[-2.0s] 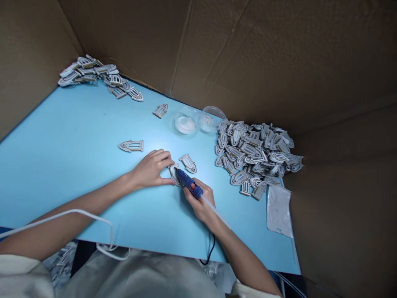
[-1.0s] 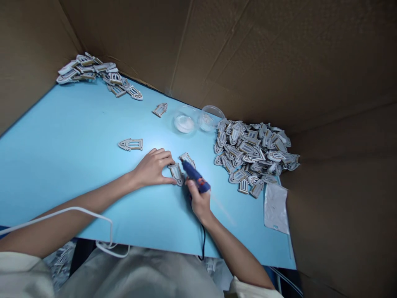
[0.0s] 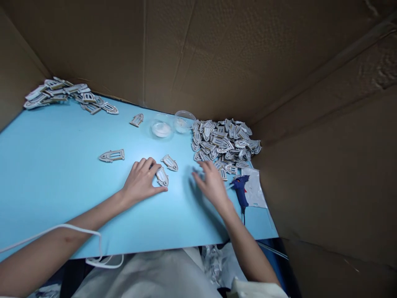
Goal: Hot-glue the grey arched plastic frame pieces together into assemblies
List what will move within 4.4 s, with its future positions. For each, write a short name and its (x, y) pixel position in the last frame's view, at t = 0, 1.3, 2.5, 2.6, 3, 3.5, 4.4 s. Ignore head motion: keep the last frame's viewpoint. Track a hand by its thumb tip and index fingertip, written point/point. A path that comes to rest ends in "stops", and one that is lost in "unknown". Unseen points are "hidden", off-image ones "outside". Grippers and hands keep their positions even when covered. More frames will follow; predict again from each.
grey arched frame piece: (170, 163) (165, 173) (173, 165) (180, 161) (173, 168) (160, 173) hidden
grey arched frame piece: (112, 156) (112, 156) (112, 156) (112, 156) (112, 156) (112, 156) (95, 147)
left hand: (165, 188)/(161, 170) (156, 160)/(154, 168) (154, 160)/(154, 167) (153, 159)/(155, 166) (148, 158)/(151, 163) (146, 156)/(148, 161) (112, 155)/(100, 149)
right hand: (196, 171)/(198, 161) (162, 180)/(160, 163) (170, 170)/(171, 156) (176, 166)/(177, 153) (169, 173)/(170, 162) (158, 185)/(155, 170) (98, 120)/(94, 112)

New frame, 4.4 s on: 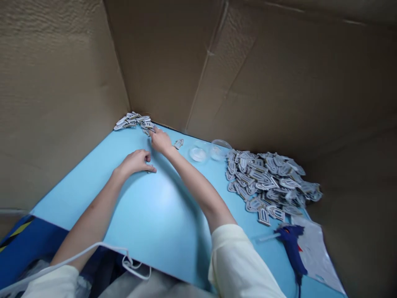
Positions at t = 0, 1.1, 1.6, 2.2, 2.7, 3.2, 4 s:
grey arched frame piece: hidden (193, 200) (203, 201) (199, 204) stops
grey arched frame piece: (146, 161) (133, 157) stops
left hand: (155, 170)/(148, 163) (185, 202)/(193, 195) (184, 192)/(178, 196) (185, 182)/(190, 177) (181, 174)/(186, 174) (181, 175)/(186, 175) (195, 213)/(201, 195)
right hand: (152, 141)/(150, 135) (201, 200)/(194, 198) (211, 202)/(201, 196) (207, 162)/(199, 160) (197, 153)/(193, 152) (205, 148)/(198, 144) (198, 202)/(196, 201)

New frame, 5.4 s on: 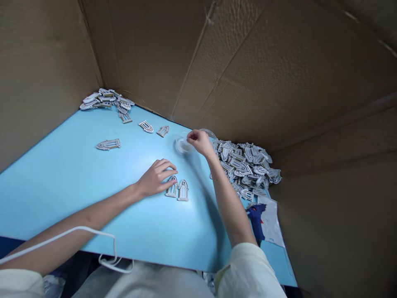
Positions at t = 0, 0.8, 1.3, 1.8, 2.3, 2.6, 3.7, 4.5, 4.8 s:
blue hot glue gun: (256, 219) (256, 219) (256, 219) (256, 219) (256, 219) (256, 219) (262, 217) (195, 196) (195, 197)
left hand: (176, 179)/(178, 176) (180, 178)/(181, 180) (178, 179)/(176, 178) (170, 197)/(173, 180) (170, 197)/(173, 181) (170, 197)/(173, 181) (180, 199)/(188, 186) (179, 195)/(181, 177) (179, 195)/(181, 177)
right hand: (188, 140)/(186, 141) (183, 179)/(182, 179) (182, 178)/(182, 173) (175, 184)/(170, 184) (173, 185)/(168, 185) (191, 183)/(188, 179) (251, 216)/(246, 217) (192, 199)/(197, 206) (193, 200)/(198, 207)

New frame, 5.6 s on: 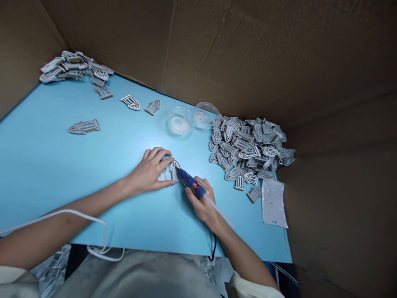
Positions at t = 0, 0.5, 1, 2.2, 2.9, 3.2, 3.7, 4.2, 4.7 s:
blue hot glue gun: (190, 183) (190, 183) (214, 171) (190, 178) (184, 176) stops
grey arched frame piece: (175, 171) (175, 171) (176, 172) (169, 167) stops
right hand: (187, 185)/(195, 195) (187, 185)/(195, 195) (207, 175)/(201, 174) (185, 180)/(193, 188) (180, 179)/(188, 186) stops

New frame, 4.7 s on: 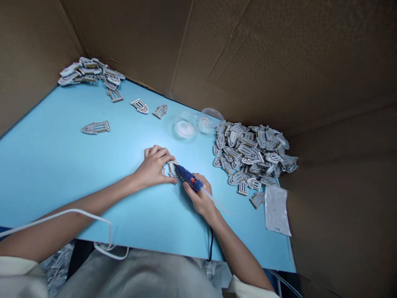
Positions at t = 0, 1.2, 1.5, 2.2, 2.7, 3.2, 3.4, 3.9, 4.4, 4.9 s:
blue hot glue gun: (189, 178) (184, 186) (182, 184) (183, 184) (183, 184) (182, 184) (184, 182) (219, 173) (195, 180) (189, 180)
grey arched frame piece: (172, 170) (192, 163) stops
left hand: (177, 182)/(175, 162) (170, 183)/(172, 165) (171, 184)/(171, 165) (171, 184)/(171, 164) (171, 184)/(171, 164) (171, 184)/(171, 164) (172, 184)/(171, 164) (167, 182)/(174, 166) (171, 181)/(176, 164) (172, 180)/(172, 164)
right hand: (184, 181)/(192, 189) (180, 190)/(187, 197) (180, 188)/(188, 196) (180, 187)/(188, 196) (179, 187)/(188, 195) (179, 187)/(188, 196) (183, 183)/(187, 190) (213, 175)/(205, 177) (189, 183)/(194, 190) (185, 182)/(194, 190)

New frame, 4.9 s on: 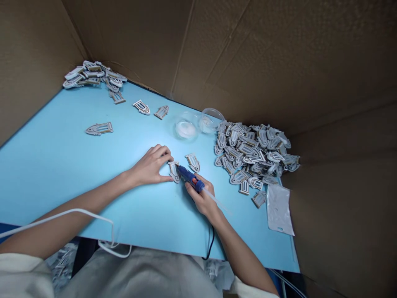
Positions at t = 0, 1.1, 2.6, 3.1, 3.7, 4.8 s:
blue hot glue gun: (191, 179) (191, 179) (252, 195) (262, 205) (274, 218) (274, 218)
grey arched frame piece: (193, 163) (193, 163) (193, 163) (193, 163) (193, 172) (190, 179)
left hand: (174, 179)/(173, 164) (175, 179)/(176, 162) (173, 177)/(175, 166) (173, 180)/(175, 167) (175, 183)/(176, 163) (176, 185)/(181, 165)
right hand: (187, 181)/(196, 189) (187, 181)/(195, 190) (240, 192)/(239, 193) (256, 206)/(253, 194) (188, 174)/(193, 157) (183, 181)/(192, 160)

